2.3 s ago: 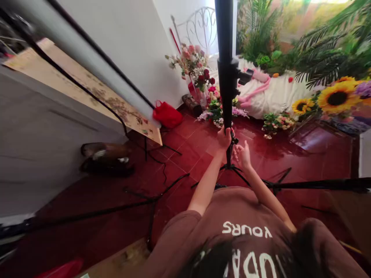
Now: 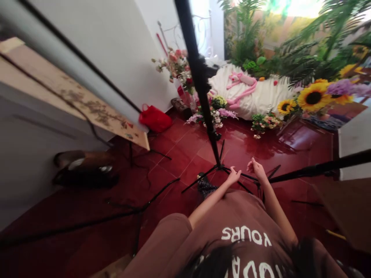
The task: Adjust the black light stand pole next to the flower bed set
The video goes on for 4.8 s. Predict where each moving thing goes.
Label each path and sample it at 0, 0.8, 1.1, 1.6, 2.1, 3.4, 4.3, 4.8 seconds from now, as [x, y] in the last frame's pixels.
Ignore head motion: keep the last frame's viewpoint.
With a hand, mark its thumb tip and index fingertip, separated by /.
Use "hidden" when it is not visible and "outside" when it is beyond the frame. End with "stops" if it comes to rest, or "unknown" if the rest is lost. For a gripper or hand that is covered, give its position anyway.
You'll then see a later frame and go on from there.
black light stand: [319, 169] [359, 155] [360, 153] [353, 154] [357, 153] outside [358, 160] [353, 161]
right hand: [252, 158]/[249, 166] [329, 178]/[330, 171] [327, 173]/[323, 173] [326, 172]/[322, 169] [326, 175]/[323, 169] outside [330, 154]/[349, 150] [331, 179]/[338, 168]

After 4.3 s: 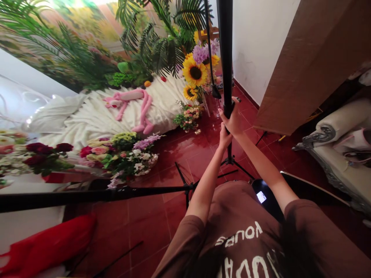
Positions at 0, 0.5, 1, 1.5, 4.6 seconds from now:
black light stand: [110, 195] [110, 195] [110, 195] [110, 195] [21, 198]
black light stand: [228, 104] [228, 106] [228, 105] [226, 105] [205, 142]
left hand: [236, 129]/[230, 122] [235, 127]/[229, 125] [236, 127]/[230, 126] [237, 127]/[230, 125] [81, 207]/[114, 189]
right hand: [217, 113]/[223, 99] [235, 126]/[233, 115] [238, 119]/[239, 111] [237, 118]/[237, 116] [114, 193]/[129, 192]

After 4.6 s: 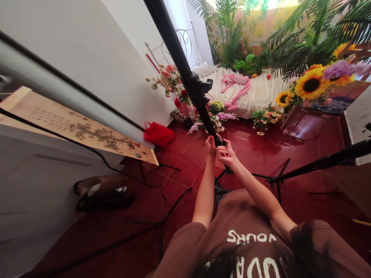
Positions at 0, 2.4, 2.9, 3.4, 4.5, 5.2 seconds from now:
black light stand: [204, 114] [207, 125] [207, 123] [208, 123] [207, 120] [208, 134]
right hand: [221, 140]/[227, 147] [225, 148]/[224, 144] [222, 141]/[226, 152] [222, 144]/[227, 149] [225, 143]/[227, 156] [276, 167]/[271, 176]

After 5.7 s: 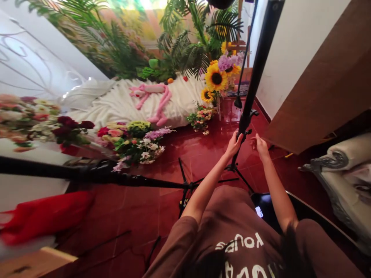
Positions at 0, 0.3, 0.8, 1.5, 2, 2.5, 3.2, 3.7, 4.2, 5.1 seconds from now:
black light stand: [246, 117] [246, 117] [245, 116] [246, 116] [246, 116] [247, 113] [249, 108] [247, 113] [246, 116] [246, 116]
right hand: [256, 132]/[251, 140] [248, 125]/[251, 135] [246, 129]/[249, 134] [249, 134]/[248, 130] [250, 143]/[251, 136] [235, 117]/[236, 124] [240, 124]/[241, 112] [250, 132]/[248, 126] [244, 126]/[246, 124] [254, 131]/[246, 126]

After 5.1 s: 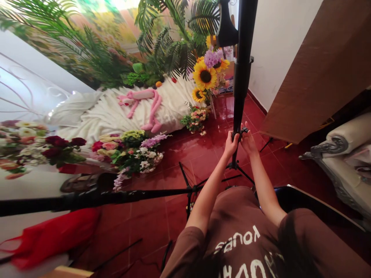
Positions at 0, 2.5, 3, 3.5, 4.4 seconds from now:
black light stand: [104, 198] [44, 206] [41, 203] [52, 198] [19, 205]
black light stand: [238, 116] [224, 146] stops
left hand: [237, 134]/[237, 134] [102, 209]/[126, 191] unknown
right hand: [249, 129]/[240, 124] [160, 184]/[168, 187] [127, 194]/[142, 197] [134, 202]/[141, 195] [32, 238]/[67, 218]

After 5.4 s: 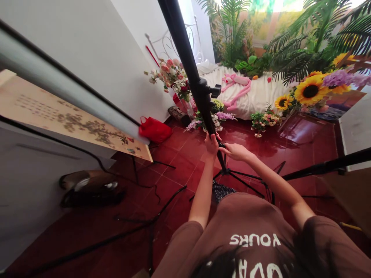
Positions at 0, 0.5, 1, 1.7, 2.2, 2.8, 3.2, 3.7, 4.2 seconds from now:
black light stand: [207, 116] [208, 116] [208, 116] [210, 119] [209, 132] stops
black light stand: [322, 168] [322, 168] [322, 168] [322, 168] [322, 168] [322, 168] outside outside outside
left hand: [212, 133]/[217, 136] [212, 133]/[217, 135] [211, 133]/[217, 135] [216, 138]/[216, 135] [249, 177]/[248, 178] [331, 170]/[327, 162] [335, 164]/[327, 164] [337, 165]/[328, 165] [339, 165]/[329, 166]
right hand: [218, 149]/[227, 151] [223, 145]/[228, 151] [223, 146]/[225, 145] [226, 146]/[231, 149] [266, 169]/[270, 168] [313, 190]/[314, 192] [343, 178]/[332, 173] [346, 169]/[346, 166] [339, 171]/[345, 168]

